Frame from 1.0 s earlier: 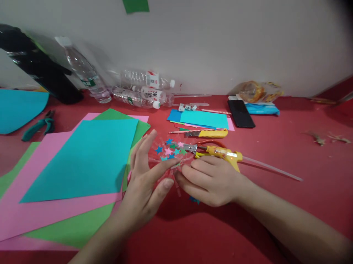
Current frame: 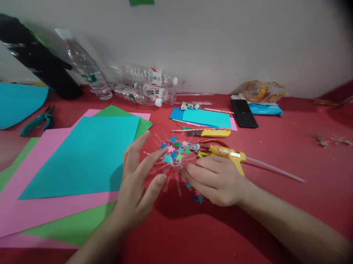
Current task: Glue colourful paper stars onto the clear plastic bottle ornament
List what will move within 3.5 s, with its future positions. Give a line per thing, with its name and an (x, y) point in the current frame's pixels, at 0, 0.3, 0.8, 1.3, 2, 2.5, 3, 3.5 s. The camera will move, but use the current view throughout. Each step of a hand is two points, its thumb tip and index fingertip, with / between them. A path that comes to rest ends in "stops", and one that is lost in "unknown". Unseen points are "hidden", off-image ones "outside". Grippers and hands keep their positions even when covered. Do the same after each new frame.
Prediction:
clear plastic bottle ornament with stars: (175, 156) (175, 156) (175, 156) (175, 155) (175, 155) (173, 156) (173, 145) (184, 151)
left hand: (163, 171)/(169, 150) (164, 171)/(169, 149) (159, 166)/(163, 146) (148, 157)/(149, 142) (163, 165)/(156, 148) (176, 165)/(163, 142) (185, 162)/(174, 157) (191, 170)/(181, 161)
right hand: (189, 177)/(186, 178) (186, 176)/(181, 169) (197, 165)/(192, 166) (196, 163)/(194, 165) (195, 158)/(188, 154) (193, 159)/(184, 148) (239, 151)/(226, 135) (223, 152)/(207, 147)

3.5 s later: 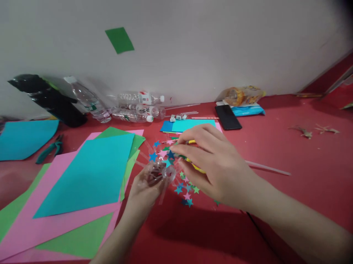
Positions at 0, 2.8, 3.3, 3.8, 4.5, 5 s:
clear plastic bottle ornament with stars: (163, 161) hidden (152, 162) (152, 162) (157, 160) (158, 160)
right hand: (184, 158)/(174, 155) (174, 171)/(174, 173) (171, 171)/(171, 172) (180, 158)/(177, 147) (177, 164)/(173, 158) (193, 162)/(191, 163)

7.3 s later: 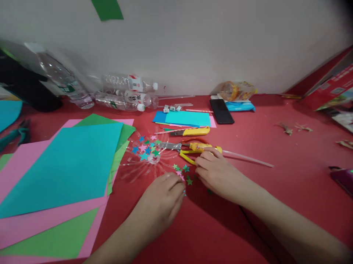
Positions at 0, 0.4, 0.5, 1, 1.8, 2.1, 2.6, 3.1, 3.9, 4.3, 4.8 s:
yellow hot glue gun: (206, 148) (206, 148) (206, 148) (206, 148) (206, 148) (206, 148) (206, 148) (210, 152) (221, 159) (214, 184) (211, 185)
small green paper star: hidden hidden hidden hidden hidden (190, 181) (188, 192) hidden hidden (157, 173) (158, 174)
left hand: (183, 193)/(189, 190) (190, 196)/(194, 192) (189, 195)/(192, 191) (182, 189)/(188, 188) (173, 189)/(183, 184) (189, 191)/(194, 196) (191, 195)/(188, 196) (159, 173)/(156, 173) (156, 173)/(156, 182) (154, 175)/(155, 185) (154, 176)/(155, 185)
right hand: (198, 174)/(201, 177) (197, 176)/(201, 178) (196, 176)/(200, 178) (198, 172)/(200, 175) (199, 173)/(201, 177) (198, 185)/(195, 187) (195, 206)/(190, 203) (209, 156)/(226, 167) (209, 173)/(202, 176) (207, 189)/(198, 197) (206, 191)/(205, 201)

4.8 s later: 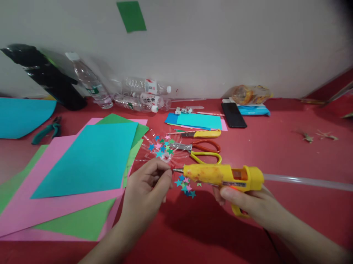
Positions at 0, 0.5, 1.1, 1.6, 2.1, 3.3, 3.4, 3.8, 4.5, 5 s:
yellow hot glue gun: (229, 179) (229, 179) (228, 178) (228, 178) (228, 178) (219, 156) (217, 151) stops
left hand: (168, 171)/(169, 180) (169, 172)/(170, 181) (170, 171)/(172, 180) (169, 172)/(171, 181) (169, 172)/(171, 180) (168, 167)/(166, 173) (168, 167)/(166, 173) (170, 168)/(166, 177) (157, 164)/(162, 165) (164, 166)/(168, 158)
right hand: (218, 190)/(216, 200) (219, 190)/(220, 202) (216, 187)/(221, 204) (215, 188)/(219, 203) (214, 189)/(206, 194) (217, 161)/(233, 174) unknown

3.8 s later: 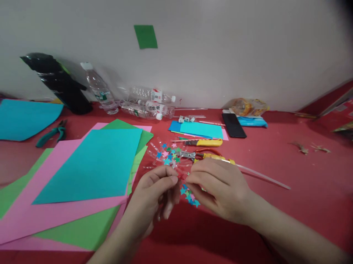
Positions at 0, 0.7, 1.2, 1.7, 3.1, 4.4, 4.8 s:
left hand: (179, 175)/(175, 184) (165, 171)/(170, 172) (171, 173)/(174, 165) (174, 175)/(177, 168) (173, 172)/(176, 173) (170, 168)/(173, 169) (167, 169)/(171, 165)
right hand: (192, 183)/(189, 185) (192, 166)/(193, 172) (183, 170)/(183, 172) (181, 165)/(185, 169) (179, 169)/(182, 173) (182, 167)/(183, 169) (184, 167)/(184, 170)

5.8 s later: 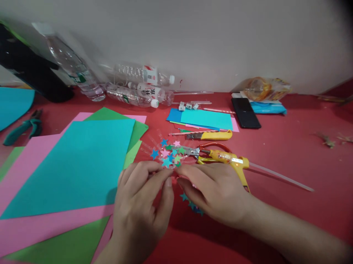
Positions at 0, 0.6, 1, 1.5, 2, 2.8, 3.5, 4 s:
left hand: (166, 180)/(173, 171) (165, 181)/(171, 171) (169, 180)/(174, 174) (167, 176)/(173, 177) (167, 177)/(174, 174) (162, 176)/(165, 172) (161, 178)/(161, 183) (142, 161)/(140, 144)
right hand: (183, 179)/(182, 181) (183, 180)/(183, 182) (184, 179)/(181, 181) (182, 180)/(177, 178) (183, 178)/(178, 176) (183, 179)/(179, 174) (193, 172)/(185, 166) (182, 177)/(178, 174)

